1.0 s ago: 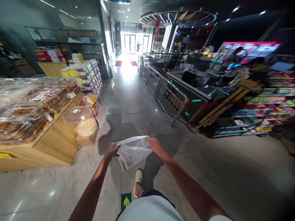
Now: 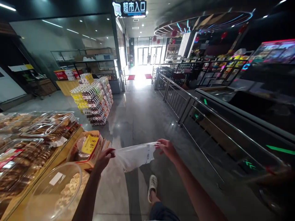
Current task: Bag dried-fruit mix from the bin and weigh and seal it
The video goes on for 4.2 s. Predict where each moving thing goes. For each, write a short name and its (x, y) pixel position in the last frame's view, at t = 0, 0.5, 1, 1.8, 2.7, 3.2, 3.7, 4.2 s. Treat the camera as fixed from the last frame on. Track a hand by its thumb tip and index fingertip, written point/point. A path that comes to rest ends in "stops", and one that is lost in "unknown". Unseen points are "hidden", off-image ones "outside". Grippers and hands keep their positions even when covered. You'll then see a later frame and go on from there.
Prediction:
clear plastic bag of dried-fruit mix: (135, 157) (121, 110) (105, 98) (77, 92) (49, 91) (41, 90) (38, 87) (37, 83)
left hand: (114, 153)/(116, 151) (105, 112)/(105, 113) (92, 99)/(91, 100) (66, 92)/(65, 94) (38, 91)/(37, 93) (31, 90)/(31, 93) (30, 86)/(30, 89) (30, 82)/(30, 84)
right hand: (158, 144)/(155, 143) (131, 100)/(132, 103) (111, 90)/(113, 92) (81, 86)/(83, 88) (54, 86)/(56, 87) (47, 85)/(49, 87) (45, 84)/(46, 85) (44, 81)/(45, 82)

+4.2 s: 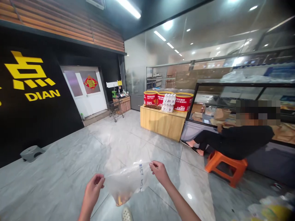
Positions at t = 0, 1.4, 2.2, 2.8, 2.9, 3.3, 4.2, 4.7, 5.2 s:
clear plastic bag of dried-fruit mix: (128, 183) (126, 104) (129, 96) (131, 92) (131, 92) (131, 90) (127, 86) stops
left hand: (106, 178)/(104, 180) (121, 104)/(120, 106) (125, 97)/(125, 98) (128, 93)/(128, 94) (128, 93)/(128, 94) (127, 92)/(127, 92) (123, 86)/(122, 86) stops
right hand: (151, 165)/(152, 170) (134, 103)/(134, 105) (134, 96)/(135, 97) (135, 92)/(136, 93) (135, 92)/(135, 93) (134, 90)/(134, 91) (128, 85)/(128, 86) stops

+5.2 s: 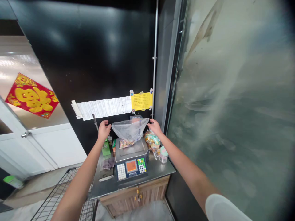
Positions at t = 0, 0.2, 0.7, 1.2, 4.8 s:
left hand: (111, 125)/(109, 122) (115, 143)/(115, 145) (136, 218)/outside (134, 220)/outside outside
right hand: (148, 124)/(148, 122) (151, 146)/(151, 147) outside (151, 205)/(147, 201) unknown

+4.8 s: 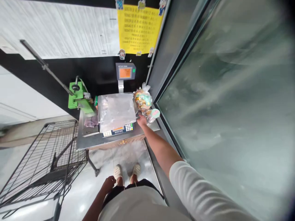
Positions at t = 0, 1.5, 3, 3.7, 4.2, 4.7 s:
clear plastic bag of dried-fruit mix: (117, 112) (111, 111) (115, 86) (116, 86) stops
small white price label: hidden (127, 104) (113, 104) (109, 101) stops
left hand: (116, 182)/(114, 183) (96, 123)/(95, 119) (109, 105)/(110, 107) (109, 101)/(105, 102) (109, 102)/(106, 102) (112, 90)/(105, 83)

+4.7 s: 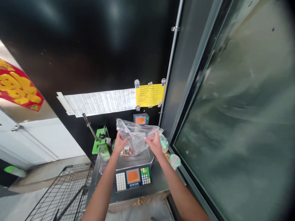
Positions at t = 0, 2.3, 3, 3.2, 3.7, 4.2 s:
clear plastic bag of dried-fruit mix: (136, 138) (100, 155) (105, 149) (106, 150) (106, 148) (110, 151)
metal lever of the green bag sealer: (106, 131) (106, 131) (107, 137) (109, 164) (106, 131) (106, 131)
left hand: (130, 138)/(124, 131) (90, 138)/(89, 139) (91, 138)/(89, 139) (92, 138)/(89, 140) (92, 136)/(89, 139) (104, 151)/(104, 148)
right hand: (146, 139)/(150, 133) (100, 153)/(102, 151) (102, 143)/(102, 149) (105, 172)/(107, 170) (104, 197)/(109, 197) (106, 190)/(108, 194)

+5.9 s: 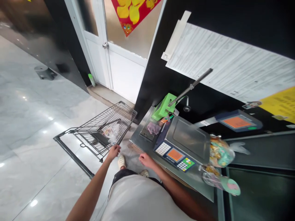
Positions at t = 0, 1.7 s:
left hand: (121, 146)/(120, 149) (158, 198)/(150, 173)
right hand: (140, 158)/(141, 162) (157, 191)/(147, 169)

